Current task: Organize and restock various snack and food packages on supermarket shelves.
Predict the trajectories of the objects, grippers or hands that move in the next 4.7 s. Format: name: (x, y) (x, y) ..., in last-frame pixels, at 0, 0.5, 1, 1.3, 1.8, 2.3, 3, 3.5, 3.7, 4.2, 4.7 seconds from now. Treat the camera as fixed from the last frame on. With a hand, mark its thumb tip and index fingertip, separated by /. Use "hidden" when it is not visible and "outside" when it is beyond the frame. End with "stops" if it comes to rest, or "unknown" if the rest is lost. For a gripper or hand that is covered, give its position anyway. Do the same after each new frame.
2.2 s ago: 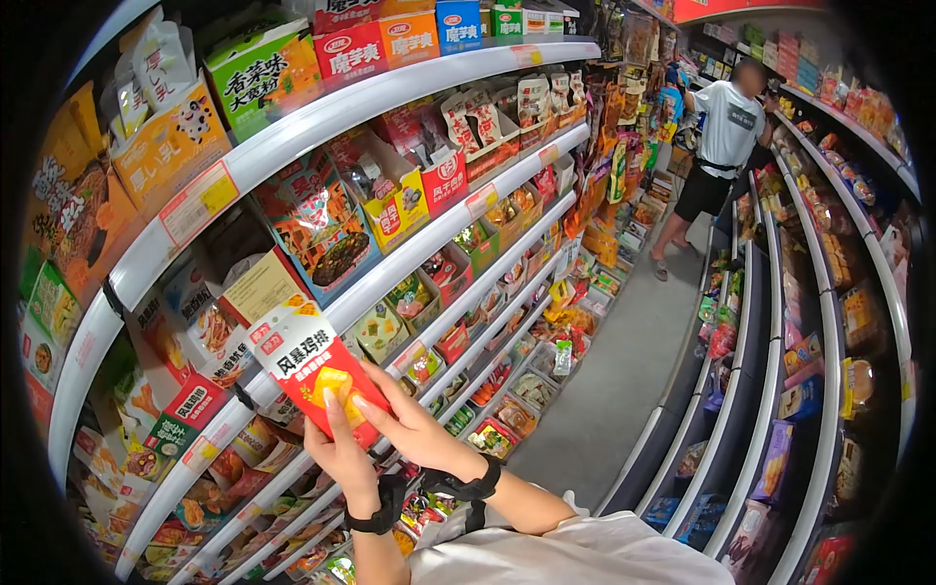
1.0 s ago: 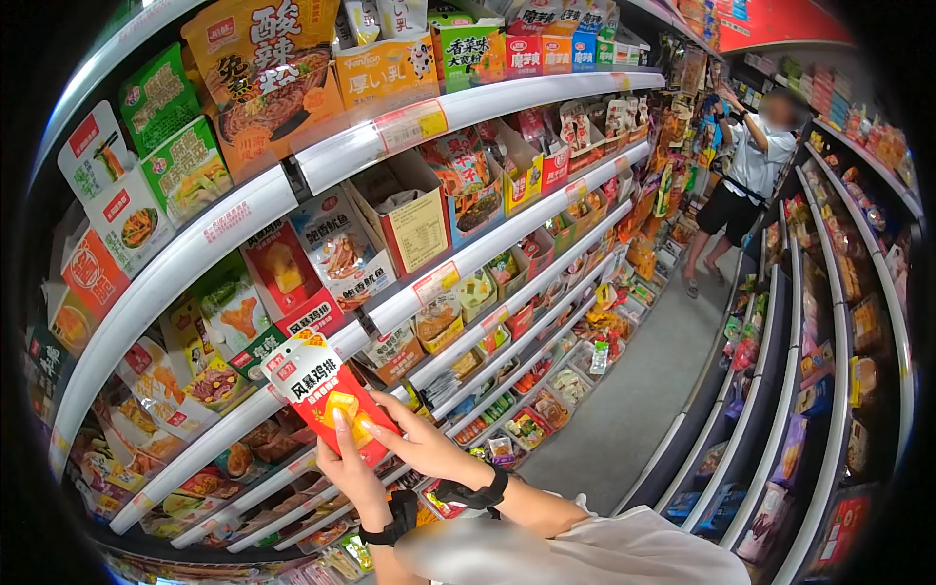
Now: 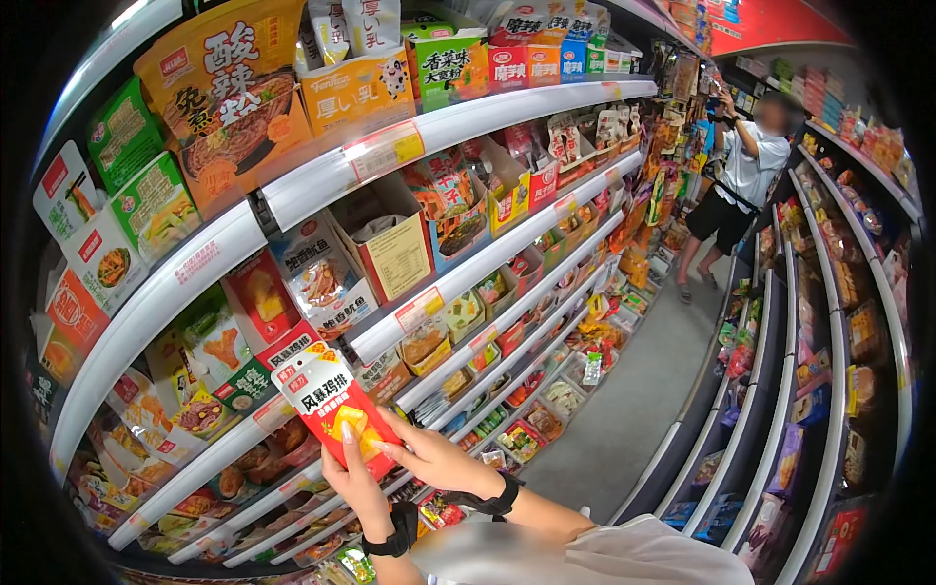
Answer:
red and white chicken snack packets: (338, 409) (346, 405) (347, 400) (353, 375) (296, 348) (258, 351) (255, 306) (247, 298) (252, 298) (258, 303) (262, 301)
left hand: (343, 428)/(345, 416) (348, 425)/(339, 411) (346, 419)/(328, 411) (353, 392)/(336, 386) (299, 374)/(286, 363) (226, 322)/(218, 314) (210, 264)/(202, 252) (215, 265)/(208, 255) (224, 265)/(215, 253) (243, 268)/(210, 234) (231, 255)/(206, 228)
right hand: (388, 445)/(380, 396) (397, 439)/(391, 392) (556, 452)/(577, 426) (524, 402)/(526, 382) (350, 385)/(340, 342) (291, 355)/(288, 310) (315, 359)/(298, 319) (317, 362)/(301, 323) stops

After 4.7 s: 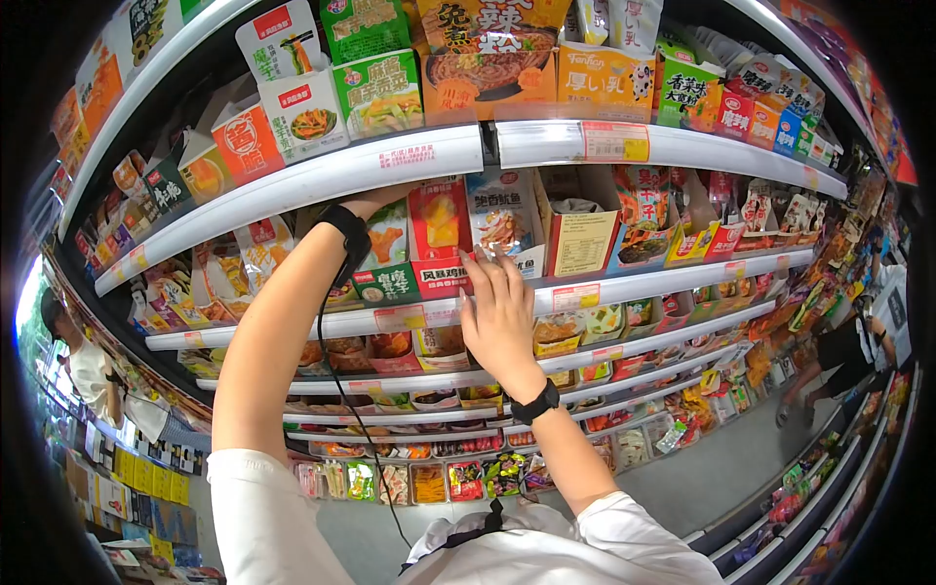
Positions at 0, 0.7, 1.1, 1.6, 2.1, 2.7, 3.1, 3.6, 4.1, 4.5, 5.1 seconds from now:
red and white chicken snack packets: (439, 219) (448, 220) (455, 214) (453, 222) (451, 227) (448, 230) (432, 222) (402, 215) hidden hidden hidden
green and white snack pouch: (386, 237) (386, 237) (386, 237) (386, 237) (386, 237) (386, 237) (386, 237) (386, 237) (375, 232) (357, 241) (352, 265)
left hand: (426, 168)/(409, 134) (434, 218)/(435, 177) (450, 231)/(442, 213) (434, 243)/(440, 202) (426, 243)/(442, 199) (436, 233)/(448, 200) (419, 221)/(421, 201) (326, 254)/(322, 226) (333, 303)/(335, 273) (329, 304)/(331, 273) (328, 302)/(320, 263)
right hand: (472, 297)/(471, 256) (479, 298)/(473, 256) (484, 299)/(478, 255) (487, 296)/(478, 252) (487, 295)/(482, 253) (480, 294)/(470, 254) (468, 297)/(462, 254) (379, 247)/(385, 211) (350, 243)/(379, 194) (343, 260)/(356, 214) (341, 266)/(354, 257)

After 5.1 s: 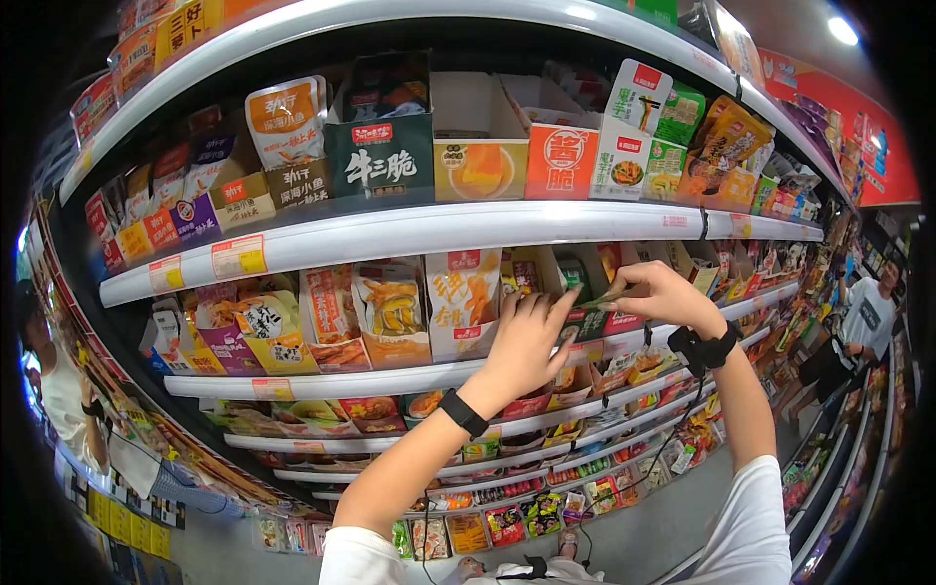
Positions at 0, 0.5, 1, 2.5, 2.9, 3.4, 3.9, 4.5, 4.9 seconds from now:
right hand: (618, 299)/(619, 292) (573, 245)/(570, 237) (589, 243)/(581, 233) (570, 254)/(554, 232) (576, 267)/(557, 244) (629, 300)/(605, 295) (591, 278)/(580, 254) (580, 286)/(572, 270) (597, 280)/(602, 286)

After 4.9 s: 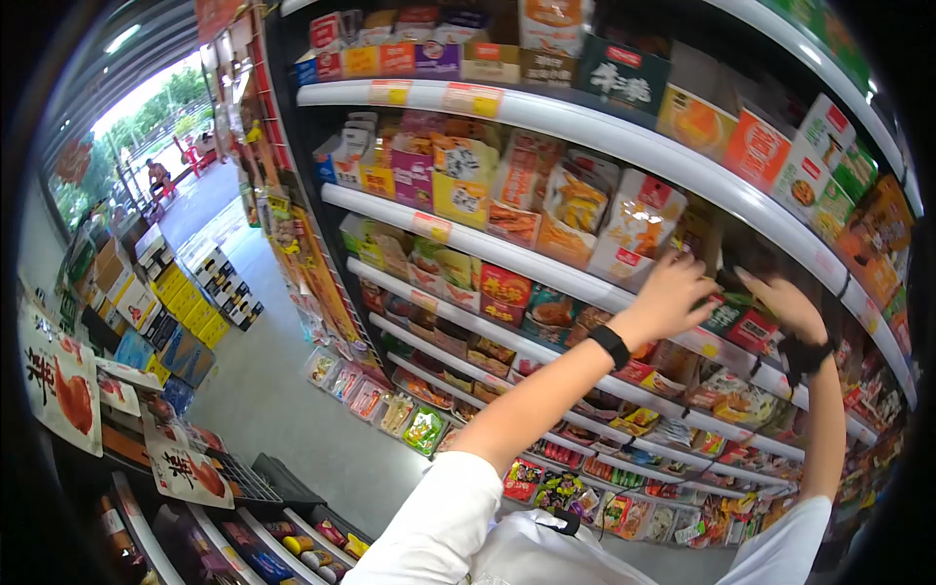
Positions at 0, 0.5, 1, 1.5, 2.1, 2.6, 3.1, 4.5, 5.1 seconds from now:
green and white snack pouch: (736, 297) (754, 294) (749, 265) (744, 264) (751, 304) (655, 407) (580, 423) (420, 304) (404, 312)
left hand: (713, 305)/(714, 289) (691, 312)/(708, 281) (640, 322)/(671, 282) (632, 329)/(653, 300) (692, 339)/(706, 293) (627, 434)/(626, 419) (552, 438)/(550, 431) (422, 254)/(423, 241) (407, 267)/(410, 252)
right hand: (747, 278)/(746, 292) (751, 298)/(745, 283) (754, 257)/(754, 251) (752, 258)/(749, 252) (754, 310)/(752, 288) (660, 419)/(656, 409) (574, 432)/(574, 419) (423, 316)/(431, 310) (412, 328)/(408, 315)

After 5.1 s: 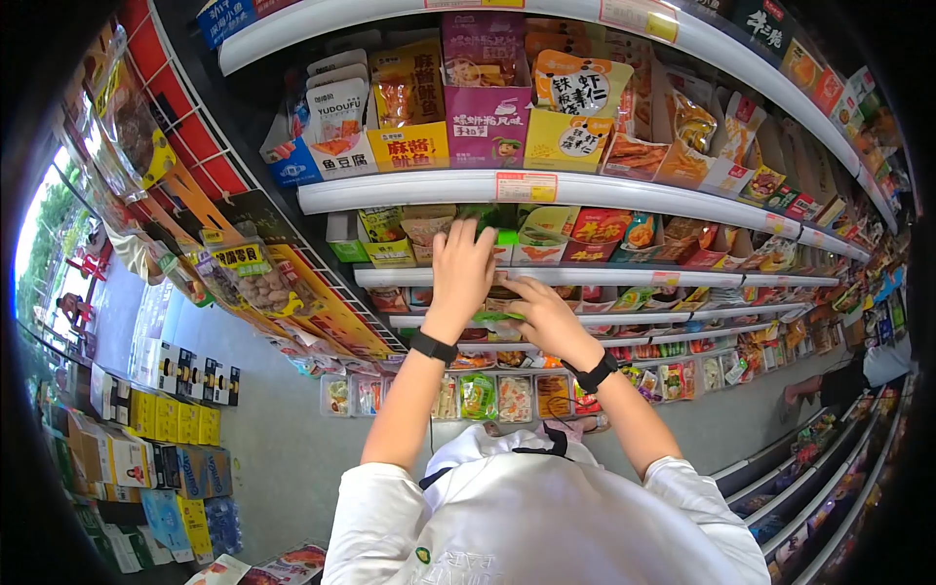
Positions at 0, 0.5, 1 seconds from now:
green and white snack pouch: (502, 307) (510, 313) (519, 289)
left hand: (491, 251)/(490, 230) (495, 233)/(484, 202) (497, 208)/(491, 183)
right hand: (524, 320)/(510, 308) (524, 322)/(518, 307) (531, 295)/(523, 279)

